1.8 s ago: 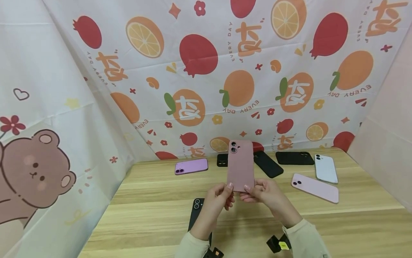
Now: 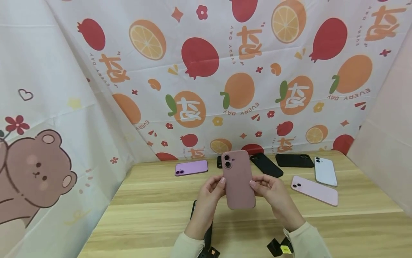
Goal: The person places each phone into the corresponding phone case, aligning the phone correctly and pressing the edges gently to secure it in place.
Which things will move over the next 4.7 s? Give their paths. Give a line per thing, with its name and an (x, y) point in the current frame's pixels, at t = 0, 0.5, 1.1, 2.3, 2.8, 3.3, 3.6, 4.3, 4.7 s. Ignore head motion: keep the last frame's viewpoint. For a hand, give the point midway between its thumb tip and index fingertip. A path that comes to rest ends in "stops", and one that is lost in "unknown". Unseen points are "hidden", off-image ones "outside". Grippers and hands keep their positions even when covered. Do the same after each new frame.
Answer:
purple phone: (238, 180) (235, 186) (239, 196) (244, 203) (242, 204) (240, 206) (237, 210) (238, 213) (243, 211)
dusty pink phone case: (238, 180) (235, 186) (239, 196) (244, 203) (242, 204) (240, 206) (237, 210) (238, 213) (243, 211)
left hand: (216, 179) (214, 181) (216, 179) (219, 182) (217, 182) (215, 182) (217, 183) (220, 184) (222, 194)

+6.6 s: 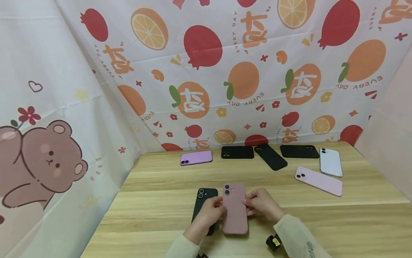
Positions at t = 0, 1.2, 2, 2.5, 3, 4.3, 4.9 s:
left hand: (214, 205) (214, 212) (213, 213) (213, 216) (213, 215) (193, 159) (192, 159)

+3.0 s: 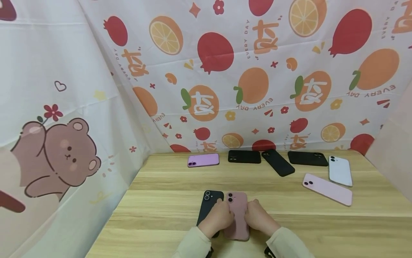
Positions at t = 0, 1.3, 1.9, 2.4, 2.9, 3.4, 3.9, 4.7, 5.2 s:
purple phone: (203, 160) (203, 160) (206, 159) (207, 159) (210, 161) (216, 165) (229, 180) (236, 188) (245, 176)
left hand: (220, 216) (201, 161) (199, 161) (199, 162) (203, 164) (208, 168) (221, 183) (229, 189) (223, 174)

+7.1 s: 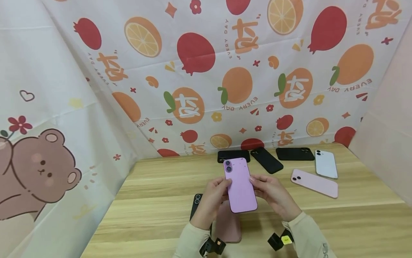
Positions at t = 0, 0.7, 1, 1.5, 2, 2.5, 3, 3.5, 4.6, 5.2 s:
purple phone: (240, 185) (235, 183) (231, 181) stops
black phone case: (234, 155) (234, 155) (234, 155) (231, 154) (231, 154) (232, 154) (236, 159) (238, 160) (235, 172) (233, 176)
left hand: (221, 184) (217, 180) (214, 179) (212, 179) (213, 179) (213, 180) (213, 180) (211, 178) (215, 176) (215, 175)
right hand: (239, 178) (235, 165) (232, 157) (230, 157) (231, 160) (231, 162) (233, 164) (236, 170) (235, 176) (237, 182)

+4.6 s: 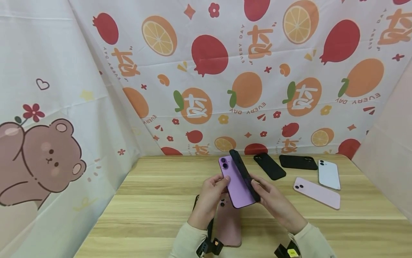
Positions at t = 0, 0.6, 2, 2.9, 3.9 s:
purple phone: (237, 183) (236, 182) (250, 168) (247, 167) (252, 165)
black phone case: (245, 176) (242, 179) (250, 168) (247, 167) (252, 165)
left hand: (221, 178) (221, 177) (232, 185) (228, 184) (235, 185)

